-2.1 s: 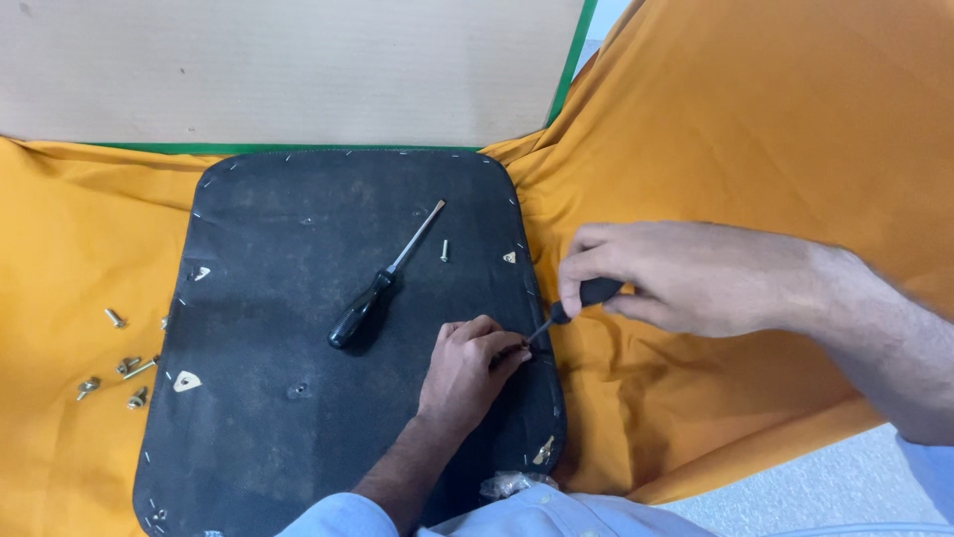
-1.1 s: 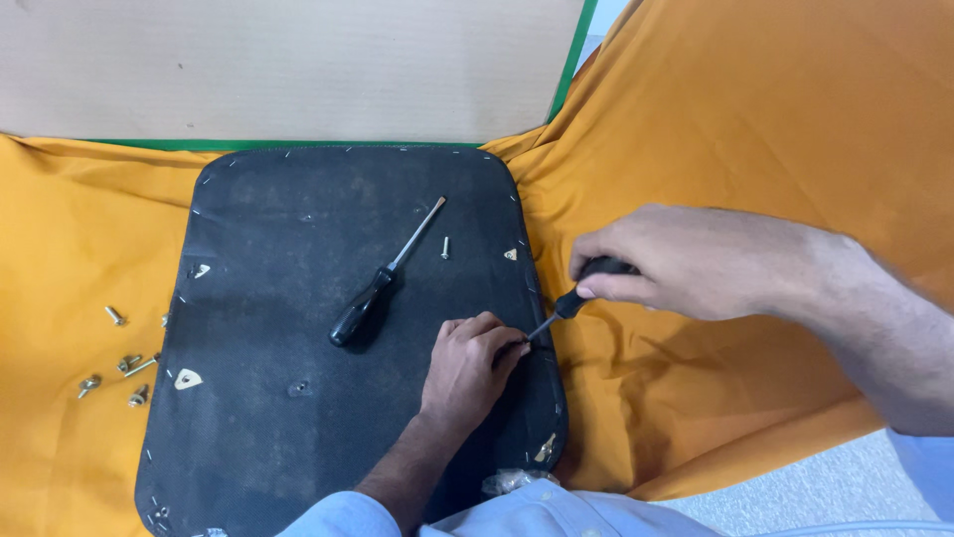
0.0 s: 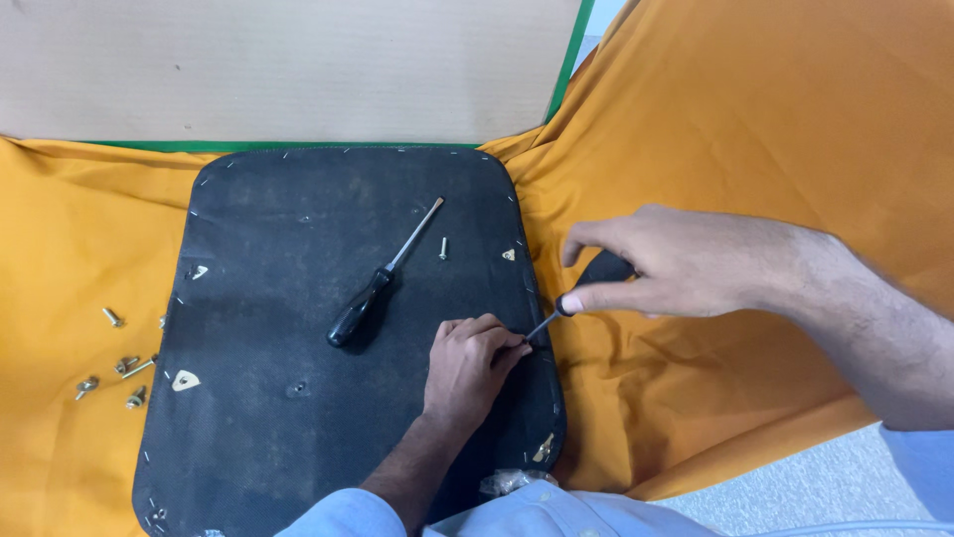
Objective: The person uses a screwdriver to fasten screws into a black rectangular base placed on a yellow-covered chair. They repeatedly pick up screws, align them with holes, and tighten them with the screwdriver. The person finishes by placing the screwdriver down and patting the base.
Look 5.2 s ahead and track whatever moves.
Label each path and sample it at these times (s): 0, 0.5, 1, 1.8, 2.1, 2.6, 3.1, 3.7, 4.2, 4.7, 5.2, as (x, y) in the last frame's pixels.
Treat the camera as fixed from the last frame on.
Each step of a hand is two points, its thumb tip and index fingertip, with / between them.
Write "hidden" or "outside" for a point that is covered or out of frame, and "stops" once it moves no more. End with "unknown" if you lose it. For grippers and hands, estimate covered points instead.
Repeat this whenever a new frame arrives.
black-handled screwdriver: (577, 291) (570, 295) (576, 296) (570, 301) (555, 303) (560, 312) (561, 304) (565, 306) (556, 309) (551, 303) (561, 307)
left hand: (528, 350)/(520, 342) (532, 351)/(523, 344) (529, 348)/(523, 343) (536, 357)/(526, 344) (533, 353)/(520, 344) (530, 358)/(520, 354) (529, 355)/(520, 350) (541, 363)/(523, 353) (545, 376)/(523, 370) (543, 366)/(528, 363) (540, 365)/(527, 363)
right hand: (584, 299)/(593, 275) (594, 300)/(565, 292) (594, 304)/(594, 274) (557, 323)/(547, 274) (547, 323)/(520, 304) (572, 307)/(620, 290) (570, 324)/(548, 301) (591, 289)/(629, 295) (565, 332)/(547, 310) (540, 335)/(521, 295) (594, 288)/(620, 295)

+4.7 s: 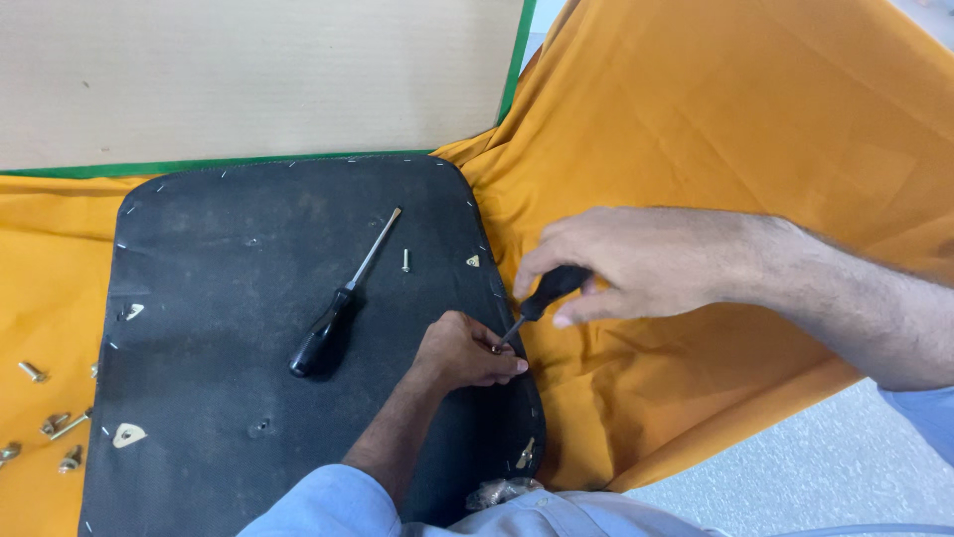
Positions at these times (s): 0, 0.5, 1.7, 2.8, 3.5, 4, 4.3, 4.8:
black-handled screwdriver: (538, 303) (541, 305) (536, 303) (535, 297) (534, 306) (529, 300) (535, 302) (527, 281)
left hand: (522, 363)/(507, 361) (520, 362)/(506, 361) (519, 362)/(505, 358) (509, 351)/(503, 356) stops
right hand: (532, 335)/(507, 297) (572, 285)/(595, 289) (517, 324)/(500, 298) (543, 310)/(563, 271) (563, 292)/(587, 284) (530, 331)/(491, 278) (536, 319)/(513, 299) (513, 296)/(508, 258)

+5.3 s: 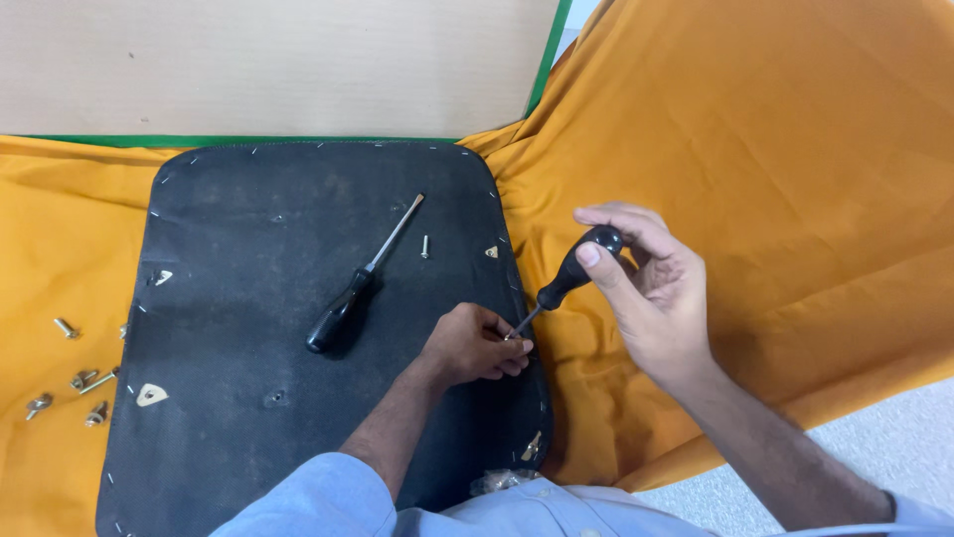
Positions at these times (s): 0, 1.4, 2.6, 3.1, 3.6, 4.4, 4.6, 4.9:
right hand: (583, 255)/(584, 227) (598, 273)/(593, 247) (597, 277)/(589, 253) (576, 272)/(588, 256) (577, 322)/(549, 297) (540, 325)/(522, 292) (559, 298)/(581, 284) (564, 277)/(600, 271)

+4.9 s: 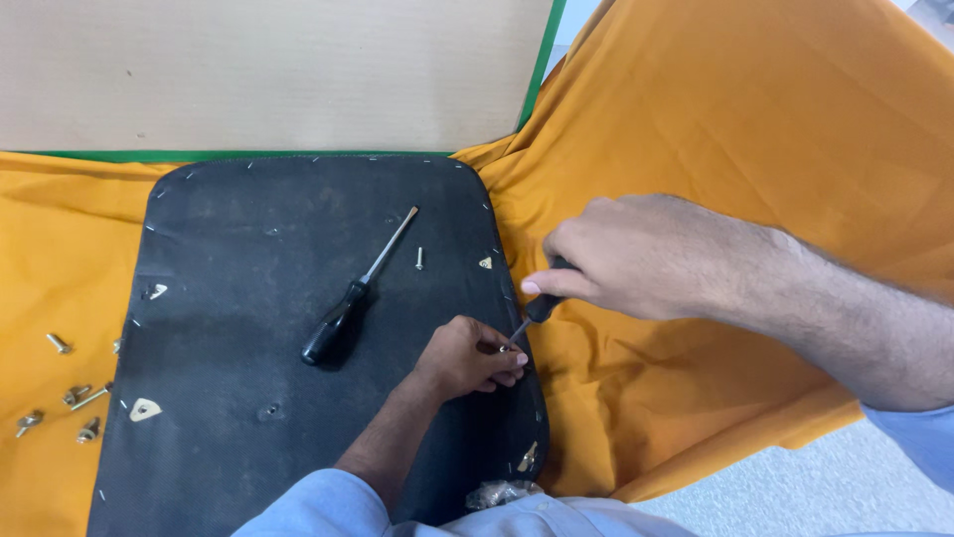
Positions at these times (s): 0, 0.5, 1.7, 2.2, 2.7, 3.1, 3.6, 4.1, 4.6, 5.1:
black-handled screwdriver: (543, 306) (548, 306) (540, 307) (542, 316) (533, 312) (609, 320) (637, 356) (646, 437) (639, 481) (620, 436)
long brass-colored screw: (501, 349) (504, 351) (496, 352) (495, 349) (489, 345) (470, 341) (435, 341) stops
long brass-colored screw: (529, 453) (529, 453) (529, 453) (529, 453) (529, 453) (529, 453) (529, 453) (529, 453) (533, 428) (541, 418)
left hand: (522, 358)/(522, 360) (522, 357)/(520, 360) (522, 360)/(517, 364) (522, 359)/(512, 365) (512, 348)/(506, 355) (481, 334)/(477, 332) (507, 438)/(486, 409) (554, 499)/(535, 437) (542, 459)/(538, 444) (546, 454)/(542, 443)
right hand: (558, 290)/(594, 284) (551, 333)/(519, 327) (564, 330)/(550, 289) (562, 304)/(593, 303) (567, 338)/(551, 313) (645, 341)/(625, 316) (671, 367)/(649, 355) (660, 430)/(674, 437) (649, 488)/(672, 475) (618, 410)/(675, 412)

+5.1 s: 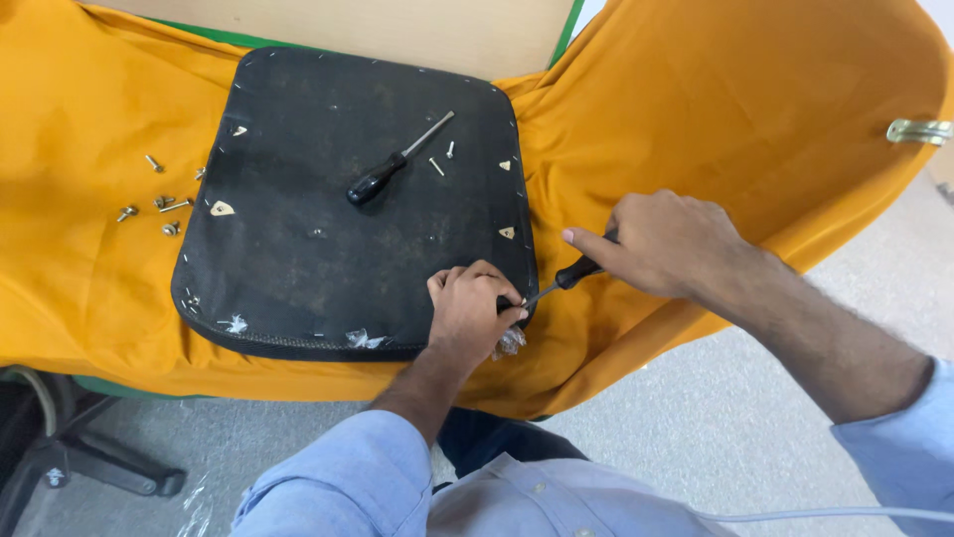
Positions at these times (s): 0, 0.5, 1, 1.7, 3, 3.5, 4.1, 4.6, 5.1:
black-handled screwdriver: (575, 273) (575, 293) (576, 280) (567, 279) (568, 274) (560, 279) (575, 285) (577, 279) (582, 275)
right hand: (574, 243)/(620, 264) (593, 309)/(572, 289) (567, 268)/(610, 259) (552, 249)/(595, 252) (555, 301)/(611, 273) (567, 272)/(583, 261) (581, 276)/(629, 277) (582, 268)/(616, 264) (589, 291)/(575, 265)

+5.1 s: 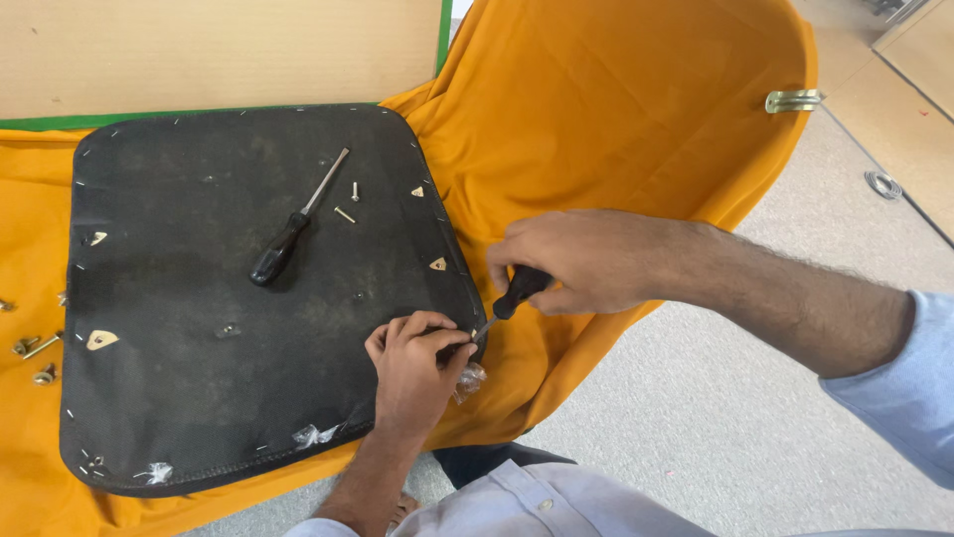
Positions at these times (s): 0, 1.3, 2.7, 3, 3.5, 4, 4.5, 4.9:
right hand: (520, 318)/(502, 292) (536, 302)/(552, 291) (541, 297)/(564, 284) (527, 308)/(523, 269) (528, 311)/(511, 287) (528, 299)/(504, 258) (528, 291)/(514, 247) (539, 276)/(538, 247)

